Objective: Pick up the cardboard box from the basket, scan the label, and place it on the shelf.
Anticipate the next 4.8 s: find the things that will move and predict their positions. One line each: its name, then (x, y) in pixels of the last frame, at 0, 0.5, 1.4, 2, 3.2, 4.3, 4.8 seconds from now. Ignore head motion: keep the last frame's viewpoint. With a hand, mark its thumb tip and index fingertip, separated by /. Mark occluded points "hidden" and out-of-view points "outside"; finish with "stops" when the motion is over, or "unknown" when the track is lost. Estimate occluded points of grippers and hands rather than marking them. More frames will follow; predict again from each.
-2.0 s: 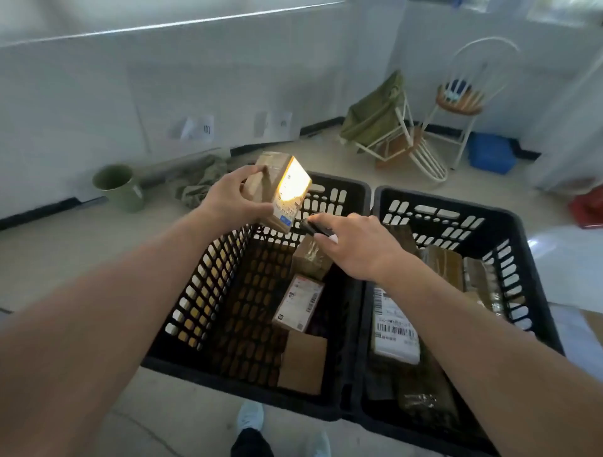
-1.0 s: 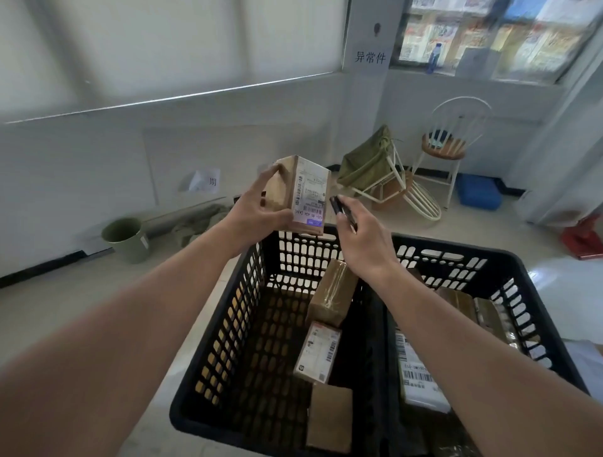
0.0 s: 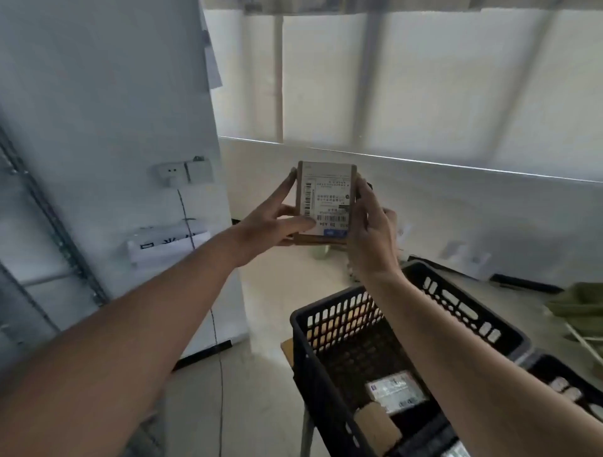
small cardboard box with blue-marked label: (326, 203) outside hidden hidden outside outside hidden
black handheld barcode scanner: (367, 187) (75, 171) outside outside outside outside outside
left hand: (315, 223)/(301, 165) (37, 277)/outside unknown
right hand: (359, 204)/(358, 173) (66, 198)/(56, 154) outside outside outside outside unknown

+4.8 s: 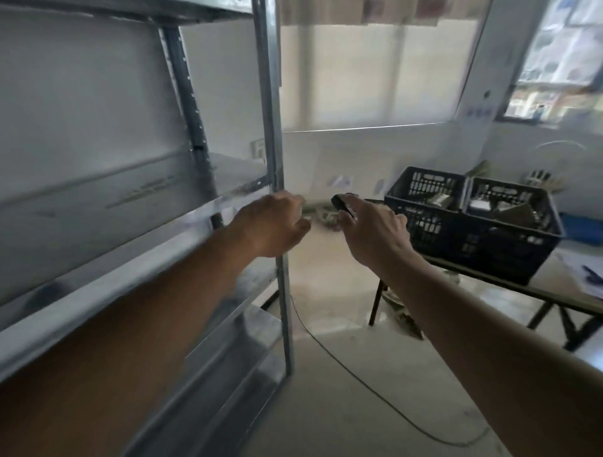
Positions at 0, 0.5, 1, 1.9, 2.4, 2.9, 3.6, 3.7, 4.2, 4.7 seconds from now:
larger taped cardboard box: hidden (440, 203) (440, 203) (440, 203) (442, 203) (434, 204) (430, 186) (432, 182) (442, 163) (449, 158)
black handheld barcode scanner: (343, 204) (464, 200) (465, 175) (469, 171) (467, 174) (467, 174) (466, 166) (467, 165) hidden hidden
left hand: (309, 218)/(300, 205) (435, 196)/(425, 189) (445, 175)/(441, 171) (450, 185)/(447, 181) (447, 202)/(445, 194) (441, 206)/(436, 191) (423, 174)/(425, 181) (423, 172)/(428, 176) (431, 161)/(434, 164) (446, 149)/(440, 156)
right hand: (341, 208)/(341, 191) (459, 198)/(460, 186) (464, 174)/(467, 168) (468, 171)/(470, 168) (463, 175)/(468, 171) (463, 175)/(468, 171) (464, 166)/(468, 163) (465, 166)/(469, 162) (464, 163)/(465, 154) (467, 161)/(468, 151)

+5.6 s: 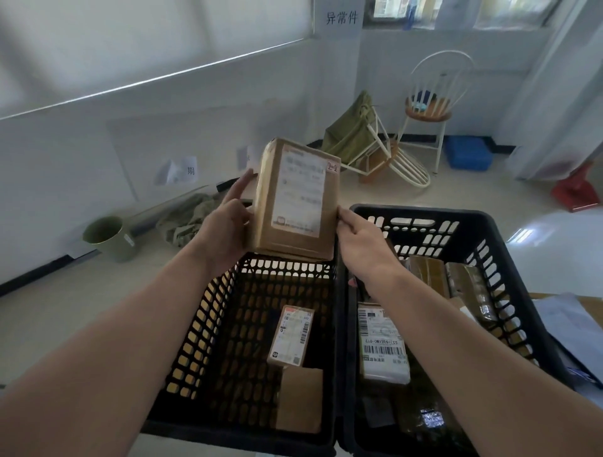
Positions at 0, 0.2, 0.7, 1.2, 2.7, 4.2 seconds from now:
larger taped cardboard box: (296, 201) (294, 202) (281, 195) (250, 190) (226, 178) (250, 174)
black handheld barcode scanner: hidden hidden (319, 207) (281, 220) (242, 245) (290, 238)
left hand: (252, 210)/(262, 176) (278, 203)/(280, 172) (274, 215)/(256, 153) (241, 213)/(228, 144) (215, 202)/(209, 130) (244, 195)/(239, 124)
right hand: (345, 215)/(337, 201) (342, 214)/(335, 197) (317, 206)/(320, 182) (276, 219)/(271, 205) (234, 242)/(236, 238) (287, 240)/(284, 227)

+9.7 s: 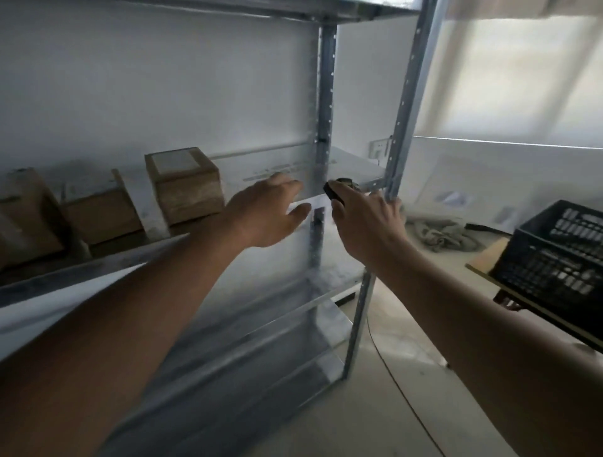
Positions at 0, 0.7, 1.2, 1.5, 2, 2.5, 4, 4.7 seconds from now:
slim cardboard box with red-marked label: (577, 273) (577, 273) (577, 273) (577, 273) (577, 273) (577, 273) outside (599, 190)
black handheld barcode scanner: (337, 190) outside outside outside outside outside outside outside
left hand: (307, 204)/(300, 185) (602, 240)/(584, 228) outside outside outside (584, 268)/(588, 261) outside (588, 195)/(602, 184)
right hand: (335, 199)/(333, 179) outside outside outside outside outside outside outside

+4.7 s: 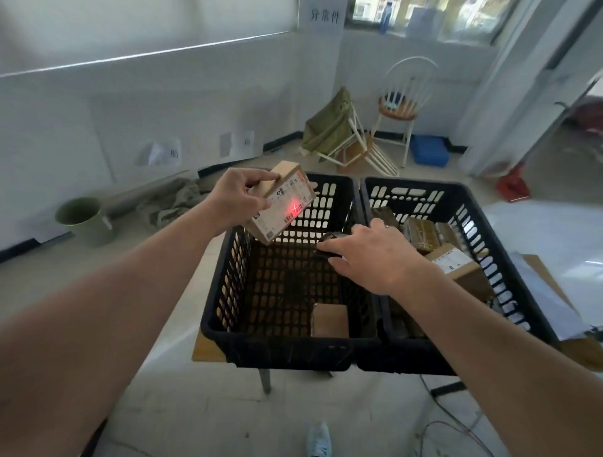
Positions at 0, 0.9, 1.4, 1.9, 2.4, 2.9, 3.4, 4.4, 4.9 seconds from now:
slim cardboard box with red-marked label: (279, 202) (284, 182) hidden hidden hidden hidden hidden hidden hidden
black handheld barcode scanner: (332, 244) (345, 160) (13, 304) hidden hidden hidden hidden hidden hidden
left hand: (270, 204)/(278, 173) (260, 208)/(230, 146) unknown
right hand: (329, 253)/(316, 237) (353, 167)/(336, 133) unknown

